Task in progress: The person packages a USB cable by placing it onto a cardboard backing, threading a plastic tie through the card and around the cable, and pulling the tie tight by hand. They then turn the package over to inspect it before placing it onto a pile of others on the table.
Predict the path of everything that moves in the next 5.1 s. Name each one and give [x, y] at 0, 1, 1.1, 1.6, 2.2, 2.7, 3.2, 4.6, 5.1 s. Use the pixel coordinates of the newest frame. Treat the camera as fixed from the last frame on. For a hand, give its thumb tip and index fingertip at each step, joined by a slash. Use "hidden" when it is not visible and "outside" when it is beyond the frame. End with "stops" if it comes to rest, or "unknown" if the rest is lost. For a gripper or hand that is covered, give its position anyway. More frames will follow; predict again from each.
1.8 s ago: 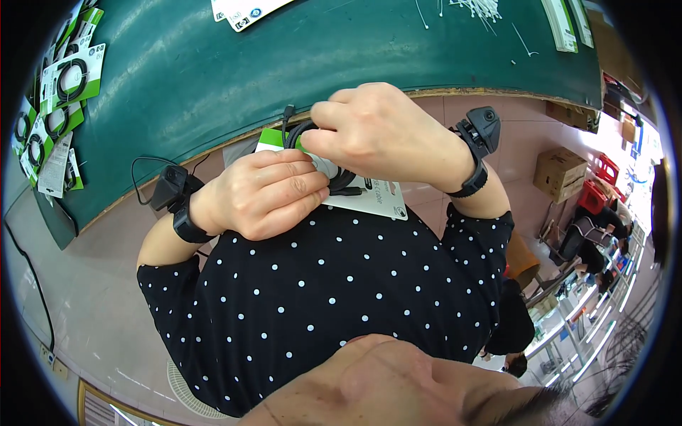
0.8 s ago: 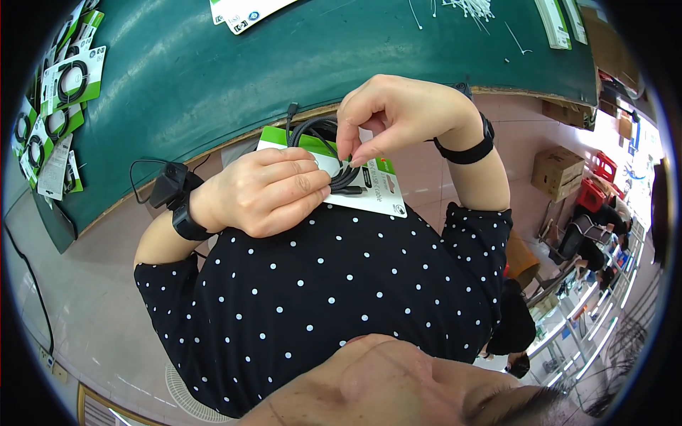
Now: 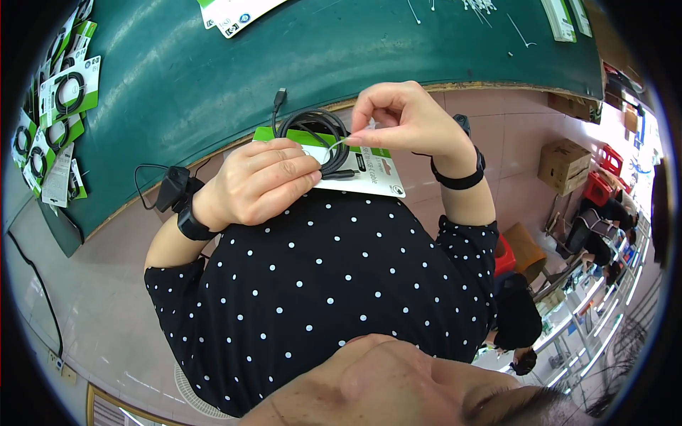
white plastic zip tie: [338, 144] [345, 173] [344, 180] [340, 160] [333, 153] [334, 151] [329, 153] [331, 141] [322, 153]
right hand: [355, 138]/[359, 129] [358, 187]/[357, 180] [357, 191]/[355, 185] [362, 167]/[351, 157] [358, 170]/[348, 158] [357, 169]/[349, 161] [352, 165]/[344, 157] [346, 169]/[339, 161] [345, 166]/[333, 156]

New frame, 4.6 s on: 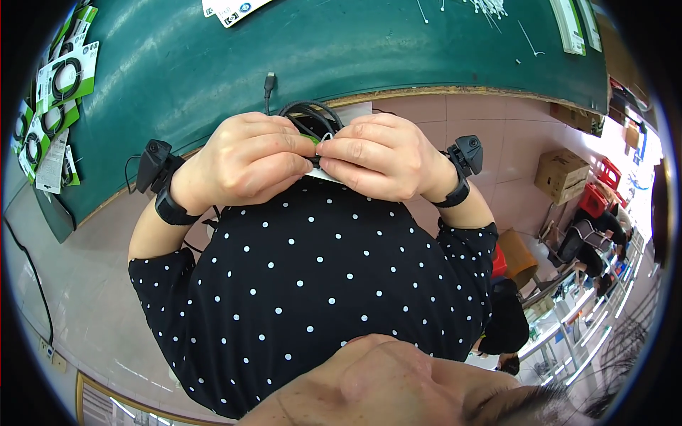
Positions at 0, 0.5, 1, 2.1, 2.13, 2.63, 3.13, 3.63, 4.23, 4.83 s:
green and white backing card: [317, 162] [317, 167] [321, 165] [308, 94] [307, 93] [291, 78] [301, 95] [307, 102] [306, 103] [312, 127]
coiled black USB cable: [310, 127] [306, 128] [307, 130] [275, 73] [275, 72] [255, 66] [269, 79] [277, 84] [279, 85] [288, 100]
white plastic zip tie: [325, 140] [315, 152] [319, 161] [288, 88] [287, 89] [285, 106] [299, 101] [304, 110] [309, 115] [324, 157]
left hand: [298, 169]/[302, 161] [297, 167]/[299, 162] [297, 168]/[299, 163] [277, 109]/[271, 108] [277, 109]/[270, 108] [267, 99]/[256, 102] [277, 108]/[268, 111] [281, 112]/[279, 97] [287, 112]/[291, 100] [291, 131]/[302, 122]
right hand: [340, 169]/[333, 161] [339, 166]/[326, 155] [338, 156]/[326, 142] [391, 116]/[399, 100] [365, 119]/[370, 102] [301, 142]/[295, 126] [302, 131]/[300, 115] [304, 141]/[306, 134] [309, 142]/[312, 134] [367, 103]/[366, 91]

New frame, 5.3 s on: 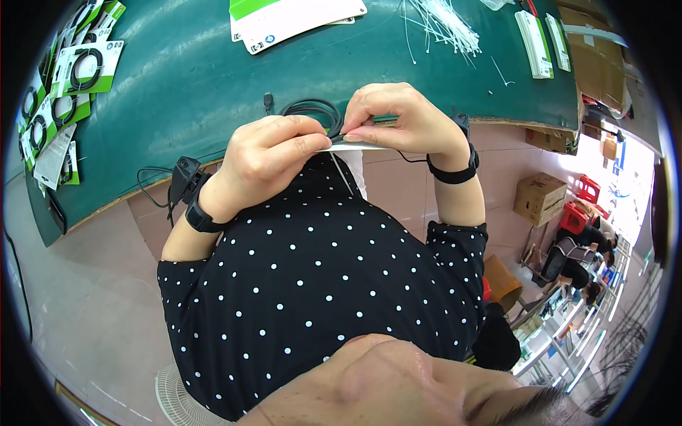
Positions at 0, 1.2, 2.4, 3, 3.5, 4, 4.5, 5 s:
green and white backing card: [332, 145] [328, 121] [335, 88] [340, 62] [309, 67] [308, 102] [308, 98] [315, 103]
coiled black USB cable: [312, 119] [306, 106] [310, 92] [307, 75] [288, 81] [304, 107] [306, 100] [304, 96]
white plastic zip tie: [339, 168] [320, 132] [336, 106] [335, 93] [319, 93] [315, 106] [311, 119] [316, 117]
left hand: [311, 149]/[324, 140] [304, 129]/[307, 121] [317, 149]/[334, 125] [270, 105]/[265, 85] [275, 92]/[256, 76] [285, 113]/[271, 83] [279, 102]/[287, 80] [289, 96]/[292, 93]
right hand: [351, 138]/[352, 131] [318, 156]/[318, 156] [342, 123]/[332, 108] [342, 103]/[335, 92] [355, 77]/[359, 61] [319, 97]/[310, 71] [307, 91]/[314, 78] [317, 80]/[328, 70]

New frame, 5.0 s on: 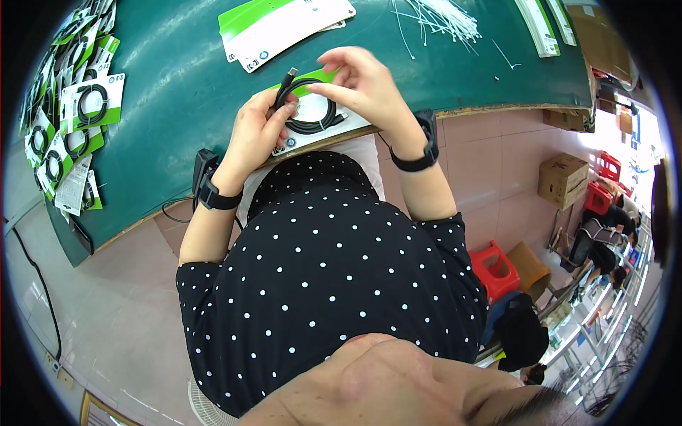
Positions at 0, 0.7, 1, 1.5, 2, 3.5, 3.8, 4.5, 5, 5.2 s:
green and white backing card: [318, 111] [322, 105] [321, 105] [319, 105] [318, 108] [314, 112] [311, 116] [315, 124] [317, 124] [318, 130]
coiled black USB cable: [306, 105] [308, 104] [310, 102] [319, 101] [314, 104] [311, 108] [314, 113] [321, 125] [321, 125] [321, 131]
white plastic zip tie: [321, 125] [323, 125] [323, 125] [314, 124] [312, 127] [317, 134] [316, 134] [311, 146] [311, 145] [315, 153]
left hand: [291, 107]/[294, 104] [293, 104]/[294, 101] [298, 102]/[297, 101] [303, 102]/[303, 102] [296, 104]/[294, 106] [292, 104]/[290, 102] [295, 106]/[292, 98] [304, 118]/[309, 97] stops
right hand: [315, 89]/[324, 77] [329, 135]/[333, 132] [326, 135]/[331, 133] [336, 132]/[335, 116] [335, 135]/[331, 118] [325, 138]/[320, 127] [316, 90]/[314, 72] [336, 93]/[337, 83] [324, 111]/[323, 95] [325, 114]/[325, 101]

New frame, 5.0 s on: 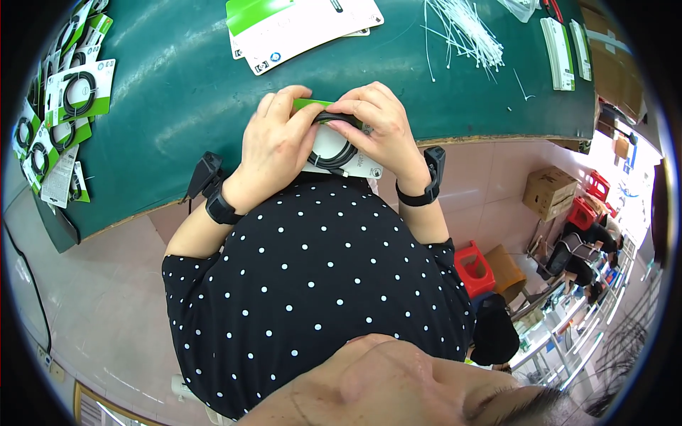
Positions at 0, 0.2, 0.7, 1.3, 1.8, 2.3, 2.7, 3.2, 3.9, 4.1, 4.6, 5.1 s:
green and white backing card: [325, 138] [326, 146] [322, 160] [318, 170] [319, 173] [324, 176] [323, 179] [328, 182] [324, 203] [322, 204] [327, 209] [332, 215]
coiled black USB cable: [329, 141] [329, 147] [327, 162] [323, 175] [324, 178] [327, 177] [323, 179] [328, 186] [323, 209] [324, 208] [327, 213] [330, 222]
white plastic zip tie: [317, 161] [320, 170] [322, 182] [321, 193] [322, 198] [326, 194] [320, 196] [321, 203] [319, 230] [320, 230] stops
white plastic zip tie: hidden hidden hidden hidden hidden hidden hidden [424, 39] [420, 105] [398, 115] [337, 156] [334, 173]
left hand: [312, 125]/[320, 105] [312, 129]/[318, 109] [314, 152]/[313, 123] [313, 170]/[312, 140] [312, 173]/[310, 150] [307, 167]/[304, 149] [303, 180]/[299, 160] [307, 186]/[305, 164] [305, 198]/[293, 174] [302, 200]/[294, 176] [308, 206]/[312, 188] [308, 217]/[315, 206]
right hand: [334, 125]/[335, 108] [334, 128]/[336, 116] [333, 149]/[332, 137] [328, 163]/[332, 156] [326, 162]/[326, 154] [337, 161]/[336, 156] [418, 43]/[426, 41] [436, 58]/[438, 52] [430, 104]/[421, 92] [402, 112]/[403, 94] [340, 158]/[334, 145] [352, 164]/[345, 164]

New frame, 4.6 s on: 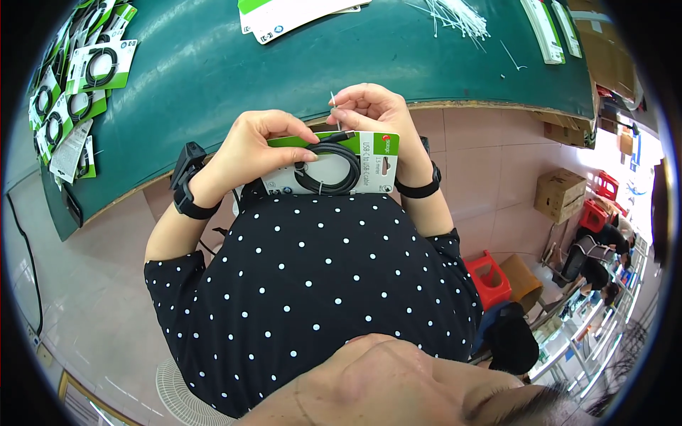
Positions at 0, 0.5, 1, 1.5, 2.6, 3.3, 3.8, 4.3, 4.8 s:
green and white backing card: [327, 164] [332, 169] [331, 171] [331, 169] [327, 172] [325, 174] [326, 171] [326, 166] [303, 94]
coiled black USB cable: [327, 168] [330, 176] [333, 175] [333, 172] [329, 174] [327, 176] [327, 175] [325, 171] [305, 115]
white plastic zip tie: [321, 189] [321, 190] [334, 150] [332, 151] [329, 154] [326, 156] [318, 185] [319, 183] [276, 158]
white plastic zip tie: [336, 112] [334, 132] [328, 148] [328, 150] [316, 147] [313, 153] [309, 158] [296, 116] [279, 61]
left hand: [307, 160]/[311, 141] [307, 172]/[314, 157] [308, 176]/[315, 164] [309, 178]/[308, 167] [306, 180]/[304, 168] [302, 183]/[307, 171] [303, 172]/[307, 150] [302, 167]/[303, 149] [272, 129]/[271, 117]
right hand: [339, 113]/[333, 101] [352, 123]/[345, 122] [343, 142]/[338, 136] [345, 140]/[337, 135] [327, 143]/[325, 136] [323, 146]/[317, 141] [317, 167]/[316, 155] [332, 161]/[325, 153] [407, 86]/[399, 79]

